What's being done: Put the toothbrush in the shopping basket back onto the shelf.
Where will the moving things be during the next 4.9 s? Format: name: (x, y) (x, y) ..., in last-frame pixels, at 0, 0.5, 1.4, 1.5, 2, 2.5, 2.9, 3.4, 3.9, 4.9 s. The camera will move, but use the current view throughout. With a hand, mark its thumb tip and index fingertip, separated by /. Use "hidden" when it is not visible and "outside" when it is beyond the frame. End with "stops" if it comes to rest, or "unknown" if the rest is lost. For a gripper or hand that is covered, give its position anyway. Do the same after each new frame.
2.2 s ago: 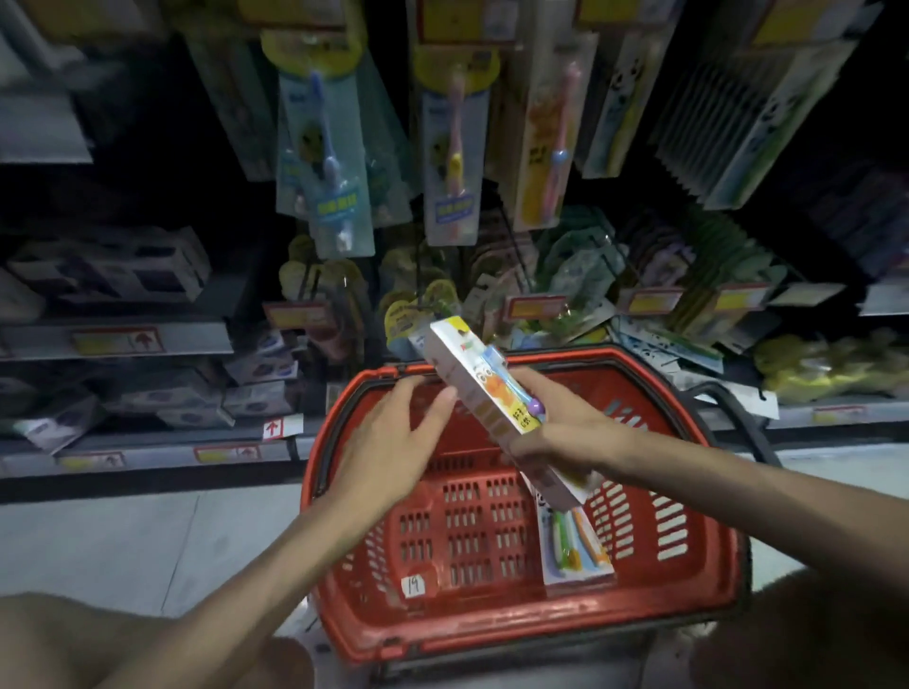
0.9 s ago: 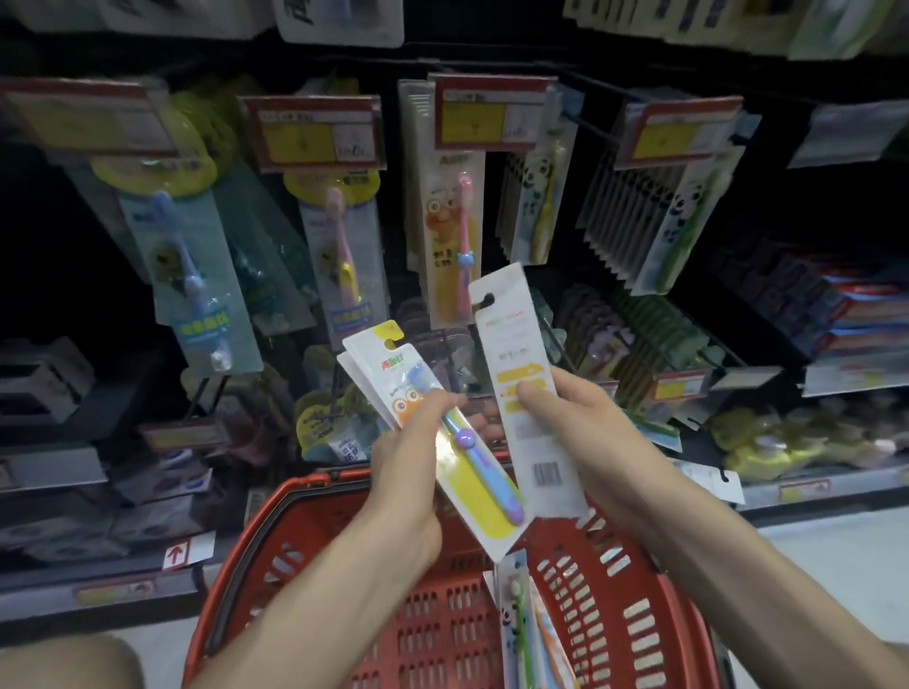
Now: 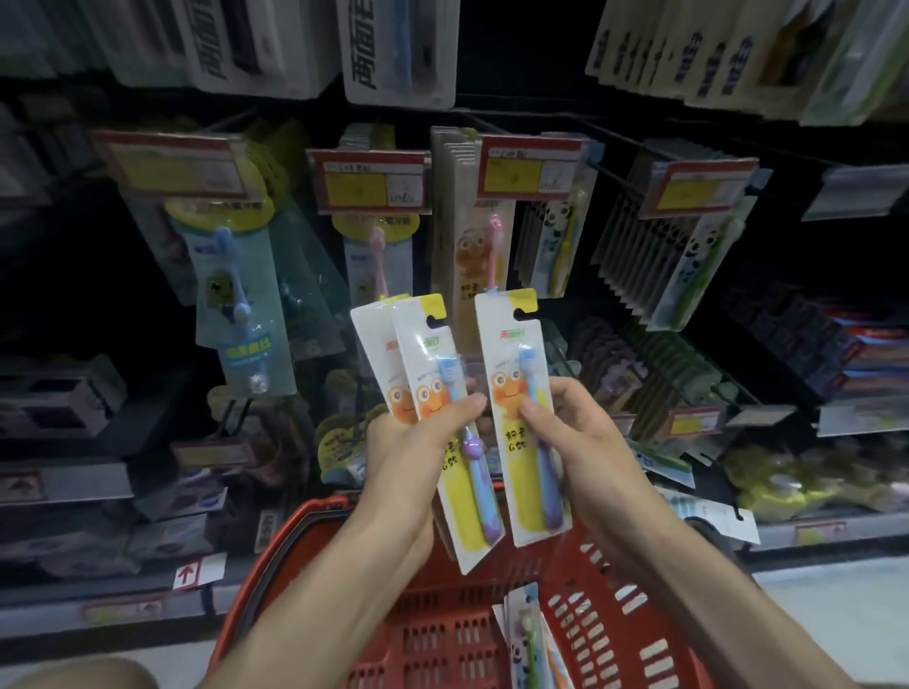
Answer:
crab-print pack with blue toothbrush: (521, 416) (482, 331) (487, 266) (483, 263) (479, 261) hidden hidden hidden hidden hidden
crab-print pack with blue toothbrush: (450, 430) (425, 390) (416, 396) (422, 400) (452, 405) (493, 339) (487, 293) (497, 284) (495, 271) (495, 272)
crab-print pack with yellow toothbrush: (409, 426) (384, 383) (379, 388) (383, 392) (409, 394) (417, 380) (414, 379) (427, 368) (446, 335) (455, 338)
left hand: (485, 403)/(479, 386) (461, 359)/(462, 360) (452, 374)/(447, 382) (459, 378)/(451, 382) (495, 385)/(486, 371) (475, 360)/(466, 360) (464, 366)/(461, 362) (461, 349)/(466, 332) (465, 320)/(472, 323) (470, 312)/(469, 313)
right hand: (524, 398)/(515, 397) (490, 330)/(484, 317) (496, 284)/(497, 280) (497, 295)/(513, 280) (479, 348)/(464, 354) (508, 297)/(507, 287) (496, 259)/(502, 241) (507, 260)/(519, 243) (492, 255)/(498, 234) (522, 269)/(522, 257)

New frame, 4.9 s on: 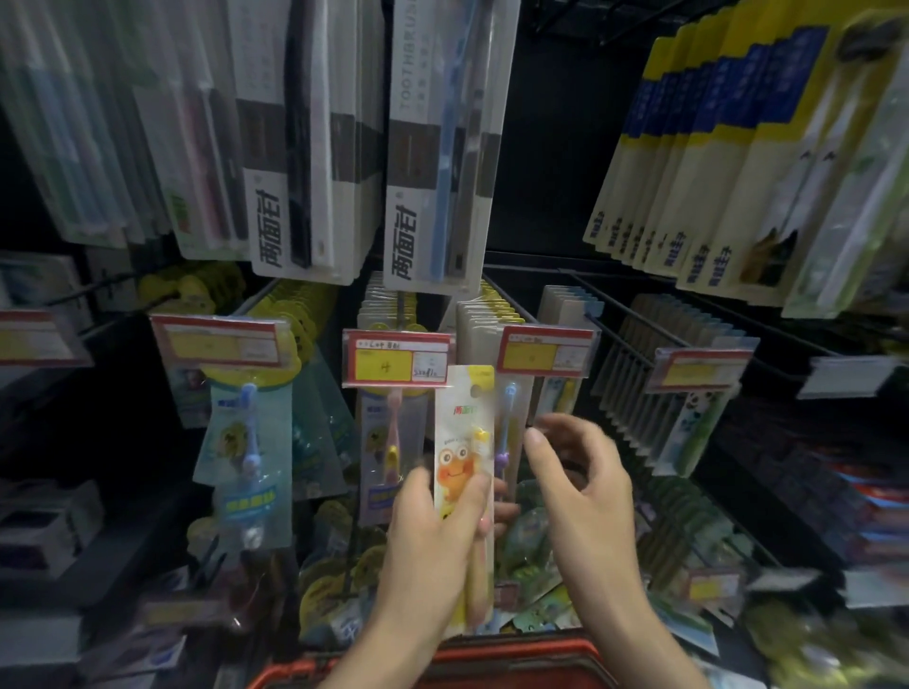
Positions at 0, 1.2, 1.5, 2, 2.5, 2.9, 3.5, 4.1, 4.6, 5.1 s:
crab-print pack with yellow toothbrush: (464, 497) (493, 464) (501, 453) (501, 444) (481, 442) stops
left hand: (482, 473)/(480, 473) (491, 455)/(504, 460) (494, 458)/(506, 452) (501, 488)/(483, 491) (494, 531)/(462, 513) (486, 664)/(463, 592) outside outside outside outside
right hand: (534, 433)/(534, 420) (523, 429)/(513, 425) (535, 427)/(523, 426) (534, 468)/(533, 453) (559, 511)/(555, 493) (542, 666)/(547, 623) outside outside outside outside

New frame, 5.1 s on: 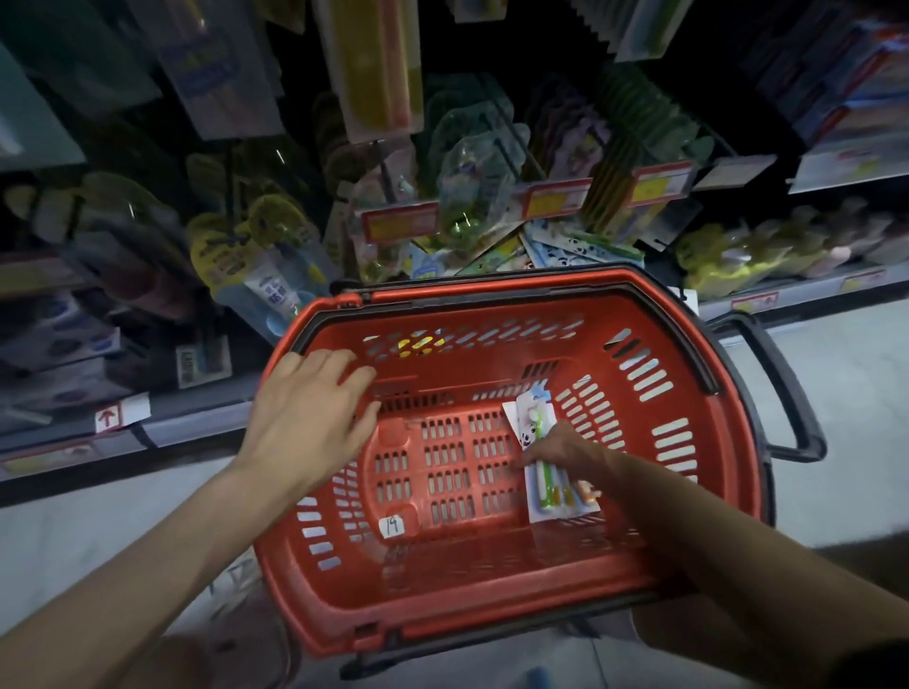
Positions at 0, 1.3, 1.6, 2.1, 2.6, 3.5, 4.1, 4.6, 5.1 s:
panda pack with green toothbrush: (545, 457) (626, 217) (638, 196) (657, 184) (644, 153) outside outside outside outside
panda pack with blue toothbrush: hidden (638, 197) (637, 165) (631, 156) (618, 135) (535, 62) (482, 9) (533, 43) (602, 24)
panda pack with orange toothbrush: (574, 466) (601, 209) (600, 182) (600, 163) (570, 139) (500, 62) (442, 7) (491, 28) (521, 58)
panda pack with yellow toothbrush: hidden (533, 217) (536, 203) (535, 192) (508, 164) (462, 110) (419, 76) (457, 86) (478, 80)
left hand: (371, 407)/(358, 384) (620, 159)/(646, 173) (627, 127)/(688, 155) (622, 175)/(643, 223) (640, 107)/(580, 138) (557, 109)/(536, 111) (554, 35)/(501, 102) (560, 59)/(537, 58) (583, 78)/(569, 53)
right hand: (519, 469)/(534, 461) (549, 236)/(542, 173) (546, 174)/(556, 155) (585, 174)/(570, 154) (624, 127)/(611, 122) outside outside outside/(519, 52) (586, 68)/(578, 63)

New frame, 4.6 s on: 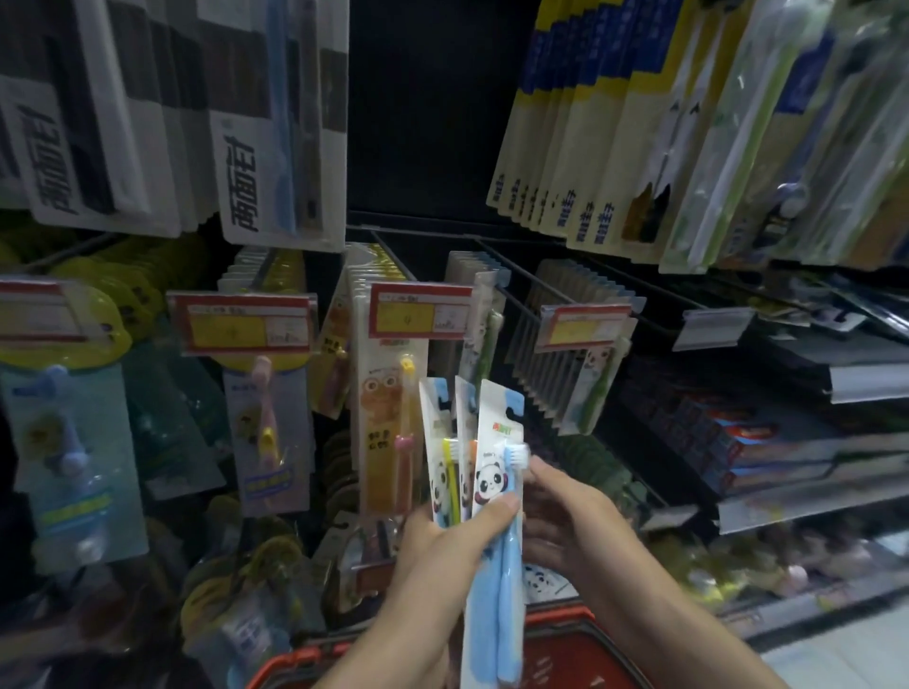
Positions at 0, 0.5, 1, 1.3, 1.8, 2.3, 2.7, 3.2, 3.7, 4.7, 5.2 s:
panda pack with blue toothbrush: (497, 534) (538, 530) (528, 483) (508, 406) (498, 357) (491, 343) (491, 343) (491, 343) (491, 343) hidden hidden
panda pack with orange toothbrush: (470, 511) (505, 549) (476, 556) (463, 552) (447, 531) (465, 545) (488, 566) (531, 565) (573, 528) (494, 385) (497, 363)
panda pack with yellow toothbrush: (446, 504) (461, 508) (445, 488) (452, 487) (447, 486) (446, 491) (448, 531) (448, 537) (471, 524) (447, 489) (454, 487)
left hand: (516, 498)/(501, 485) (532, 514)/(522, 492) (493, 489)/(494, 484) (496, 485)/(494, 481) (496, 467)/(495, 471) (511, 462)/(499, 464) (501, 490)/(506, 497) (510, 503)/(508, 494) (507, 499)/(508, 507) (478, 461)/(482, 476) (485, 458)/(490, 470)
right hand: (524, 460)/(489, 481) (534, 503)/(529, 488) (532, 459)/(528, 450) (512, 384)/(510, 378) (500, 339)/(505, 342) (500, 352)/(511, 348) (532, 501)/(513, 504) (502, 534)/(510, 506) (557, 490)/(552, 494) (499, 367)/(497, 368) (508, 357)/(506, 364)

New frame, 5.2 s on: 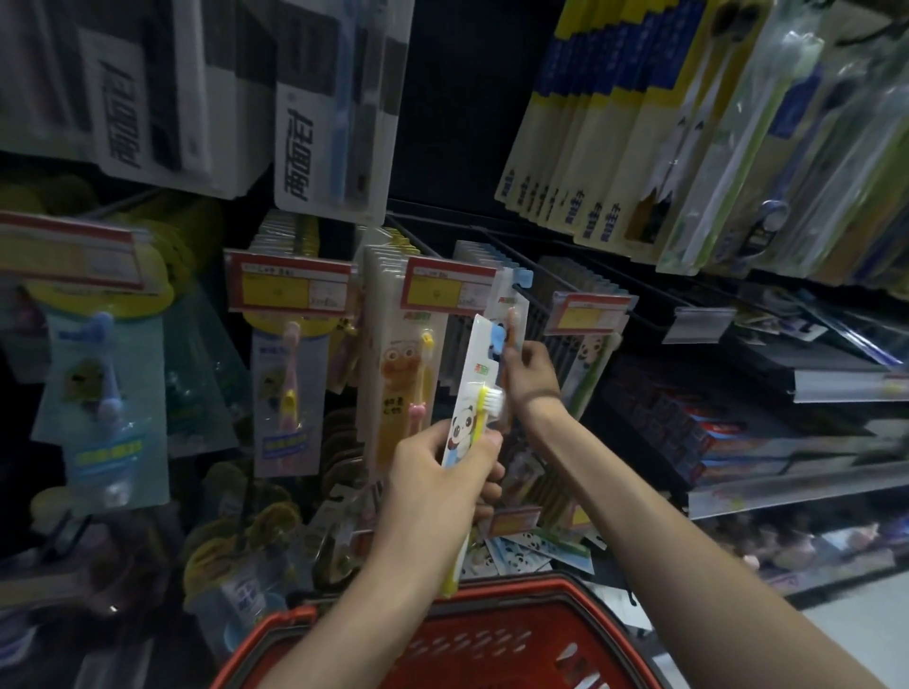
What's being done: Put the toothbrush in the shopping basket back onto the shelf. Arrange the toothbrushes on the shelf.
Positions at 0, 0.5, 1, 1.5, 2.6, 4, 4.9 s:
panda pack with yellow toothbrush: (467, 452) (477, 467) (474, 468) (521, 456) (509, 359) (497, 353) (497, 353)
red shopping basket: (454, 654) (454, 654) (454, 654) (454, 654) (454, 654) outside outside
left hand: (497, 427)/(501, 438) (502, 444)/(499, 447) (482, 432)/(487, 429) (472, 453)/(487, 461) (450, 446)/(467, 456) outside outside
right hand: (509, 344)/(506, 351) (528, 500)/(500, 475) (473, 499)/(481, 473) (520, 452)/(519, 444) (523, 369)/(524, 355) outside outside

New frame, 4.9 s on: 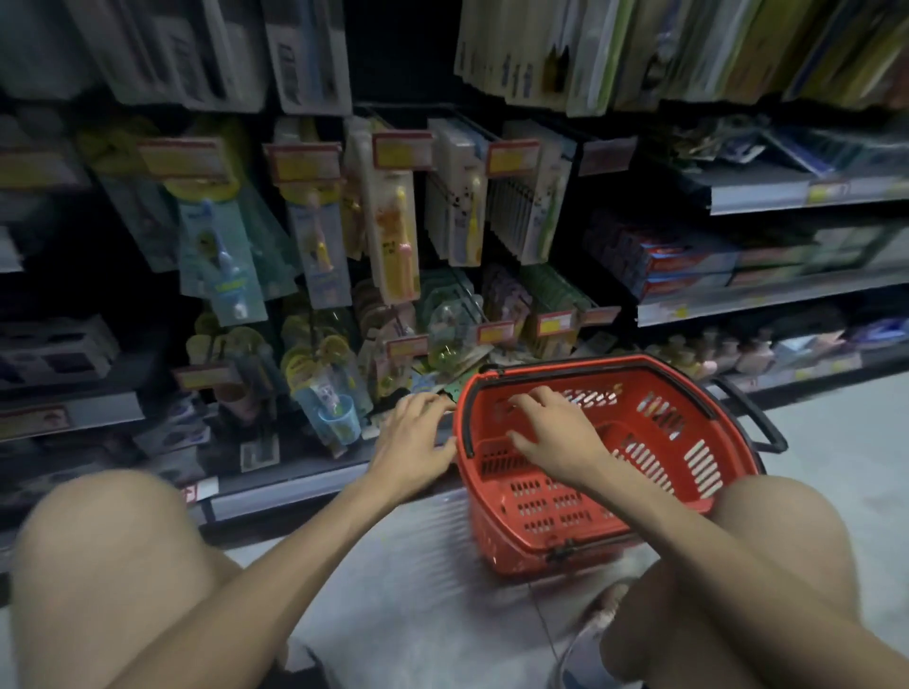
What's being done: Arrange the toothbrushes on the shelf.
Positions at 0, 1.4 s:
left hand: (454, 434)/(454, 409) (150, 225)/(136, 195)
right hand: (510, 438)/(515, 407) (174, 226)/(251, 165)

